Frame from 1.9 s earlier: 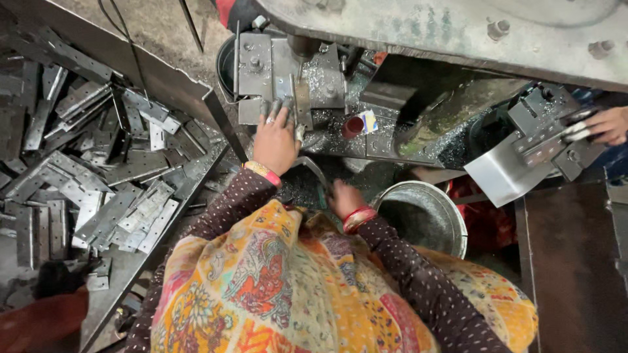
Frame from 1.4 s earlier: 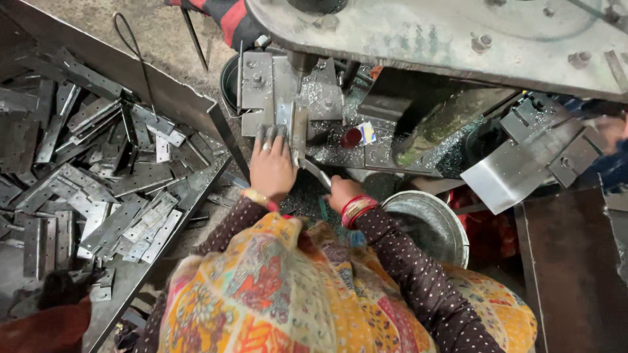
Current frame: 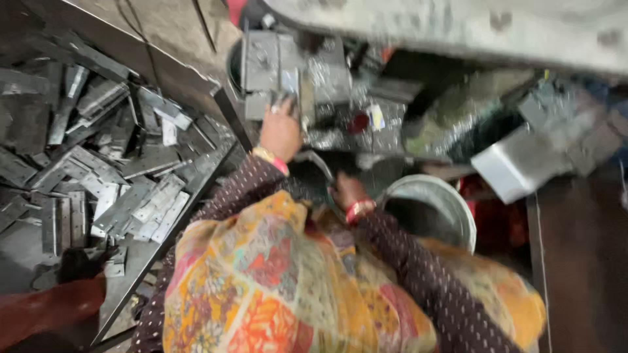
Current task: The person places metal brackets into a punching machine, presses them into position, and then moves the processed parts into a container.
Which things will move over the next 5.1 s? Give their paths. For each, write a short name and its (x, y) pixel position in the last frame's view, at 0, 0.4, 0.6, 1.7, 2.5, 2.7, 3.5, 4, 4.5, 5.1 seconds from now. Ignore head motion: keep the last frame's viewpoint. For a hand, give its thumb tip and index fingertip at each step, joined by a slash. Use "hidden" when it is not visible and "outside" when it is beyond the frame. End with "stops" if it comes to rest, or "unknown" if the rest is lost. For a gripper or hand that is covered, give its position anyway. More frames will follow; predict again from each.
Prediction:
tarnished steel hinge bracket: (297, 96) (299, 98) (300, 97) (294, 81) (291, 61) (288, 62) (295, 64) (295, 56) (292, 54) hidden
left hand: (300, 127)/(298, 107) (302, 135)/(293, 113) (302, 133)/(295, 112) (292, 115)/(289, 99) (294, 98)/(292, 94) (294, 104)/(293, 95) (296, 107)/(297, 101) (293, 88)/(293, 89) (292, 92)/(293, 91) (265, 108)/(258, 88)
right hand: (328, 188)/(339, 183) (333, 183)/(340, 178) (329, 191)/(339, 184) (329, 186)/(339, 176) (332, 187)/(342, 177) (336, 181)/(340, 173) (330, 191)/(338, 185) (335, 191)/(345, 182) (335, 189)/(343, 182) (336, 188)/(350, 173)

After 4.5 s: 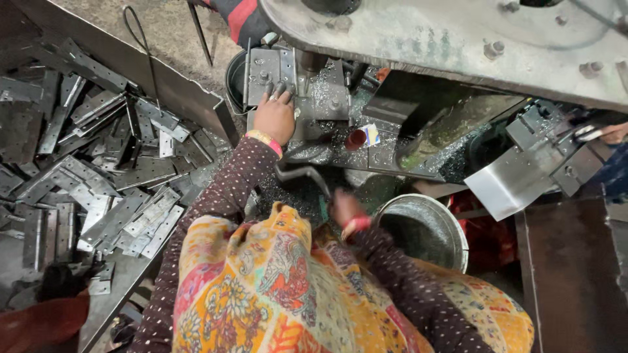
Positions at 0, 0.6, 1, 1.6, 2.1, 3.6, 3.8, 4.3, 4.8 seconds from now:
steel hinge bracket with holes: (152, 212) (152, 212) (152, 212) (139, 223) (203, 129) (293, 100) (294, 87) stops
left hand: (289, 111)/(290, 109) (263, 125)/(256, 106) (165, 215)/(151, 194) (144, 217)/(138, 205) (187, 148)/(187, 123) (294, 134)/(290, 120) (295, 124)/(294, 115) (291, 111)/(292, 105) (295, 123)/(296, 112)
right hand: (330, 204)/(337, 198) (331, 204)/(345, 190) (335, 204)/(354, 191) (336, 203)/(353, 189) (332, 203)/(348, 192) (331, 210)/(342, 205) (334, 200)/(344, 191) (335, 200)/(346, 192) (332, 203)/(348, 197)

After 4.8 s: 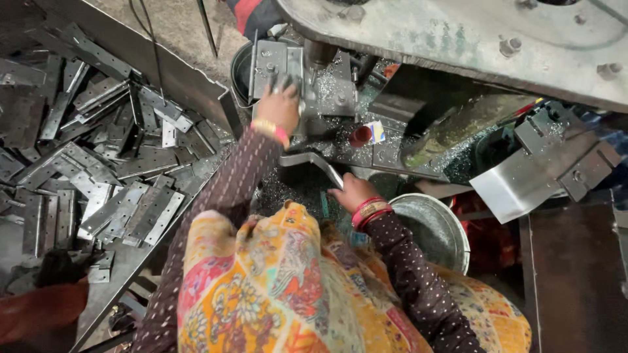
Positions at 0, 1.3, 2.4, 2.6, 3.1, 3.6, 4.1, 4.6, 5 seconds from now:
bent metal lever handle: (316, 159) (317, 160) (315, 157) (312, 169) (324, 169) (330, 164) (327, 165) stops
steel hinge bracket with holes: hidden (303, 113) (298, 70) (294, 72) (309, 64) (302, 61) stops
steel hinge bracket with holes: (148, 212) (148, 212) (148, 212) (148, 212) (148, 212) (148, 212) (147, 208) (186, 118) (291, 110)
left hand: (295, 111)/(297, 100) (306, 141)/(295, 118) (297, 113)/(294, 106) (298, 109)/(295, 101) (308, 98)/(305, 91) (216, 192)/(211, 175) (131, 214)/(118, 205) (193, 138)/(191, 121) (292, 130)/(278, 105)
right hand: (332, 193)/(348, 187) (330, 189)/(346, 182) (332, 192)/(344, 184) (331, 209)/(340, 201) (338, 204)/(349, 200) (349, 194)/(365, 186) (342, 198)/(359, 189) stops

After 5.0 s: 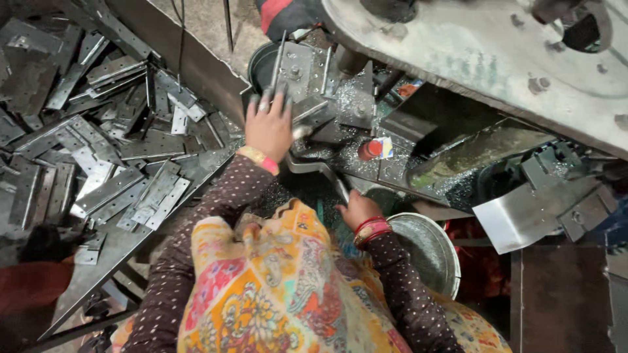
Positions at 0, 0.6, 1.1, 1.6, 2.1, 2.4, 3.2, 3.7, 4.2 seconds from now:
steel hinge bracket with holes: (320, 70) (320, 70) (322, 50) hidden hidden hidden hidden hidden hidden
steel hinge bracket with holes: (302, 111) (321, 103) (319, 94) (319, 105) (318, 95) (319, 82) (320, 79) hidden hidden
steel hinge bracket with holes: hidden hidden hidden hidden hidden hidden hidden (313, 112) (302, 98)
left hand: (301, 130)/(291, 104) (317, 136)/(312, 118) (316, 120)/(313, 110) (314, 132)/(309, 123) (314, 124)/(312, 115) (315, 120)/(315, 112) (313, 123)/(317, 114) (320, 135)/(321, 123) (299, 124)/(288, 101)
right hand: (337, 207)/(354, 201) (334, 208)/(347, 206) (334, 201)/(348, 195) (337, 204)/(349, 200) (335, 205)/(347, 201) (328, 215)/(341, 213) (335, 200)/(352, 198) stops

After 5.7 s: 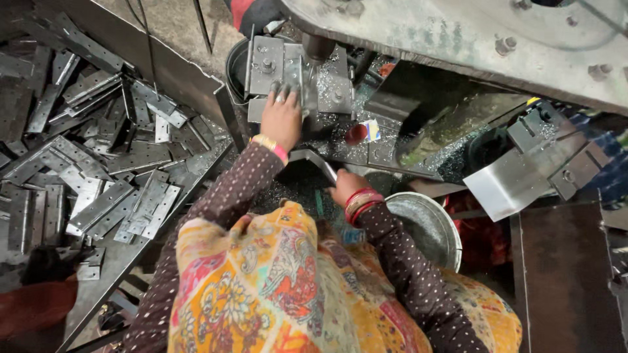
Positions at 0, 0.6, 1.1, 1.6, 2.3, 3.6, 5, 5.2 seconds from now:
bent metal lever handle: (313, 157) (316, 163) (317, 160) (323, 164) (324, 163) (327, 165) (319, 167) (320, 168)
steel hinge bracket with holes: (299, 82) (301, 75) (303, 72) (304, 68) (302, 63) stops
steel hinge bracket with holes: (161, 212) (161, 212) (161, 212) (161, 212) (161, 212) (150, 199) (303, 114) (303, 115)
left hand: (296, 115)/(296, 101) (301, 115)/(300, 104) (300, 101)/(297, 97) (303, 102)/(300, 100) (184, 200)/(173, 188) (154, 210)/(152, 200) (306, 142)/(301, 127) (305, 143)/(300, 129)
right hand: (331, 191)/(343, 184) (333, 200)/(344, 194) (334, 195)/(348, 188) (339, 199)/(353, 192) (348, 195)/(357, 189) (348, 198)/(359, 191) (332, 200)/(349, 192) (333, 199)/(350, 192)

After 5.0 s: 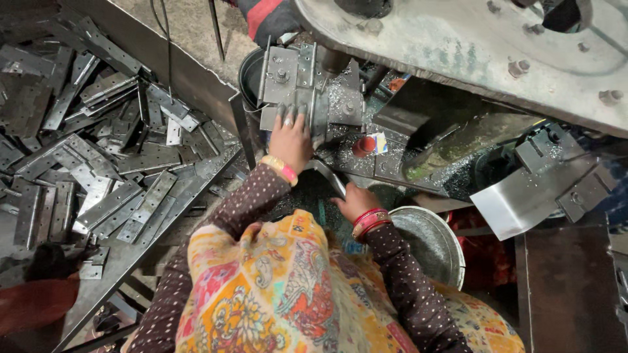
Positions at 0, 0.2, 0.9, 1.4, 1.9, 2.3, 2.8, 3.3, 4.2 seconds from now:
steel hinge bracket with holes: (308, 114) (308, 115) (310, 108) (313, 104) (312, 102) (312, 103) (311, 89) (311, 75) (319, 120)
left hand: (309, 142)/(305, 126) (308, 143)/(304, 128) (319, 132)/(305, 114) (312, 128)/(306, 117) (315, 129)/(306, 113) (313, 130)/(303, 108) (307, 121)/(302, 102) (305, 112)/(304, 105) (314, 150)/(312, 137)

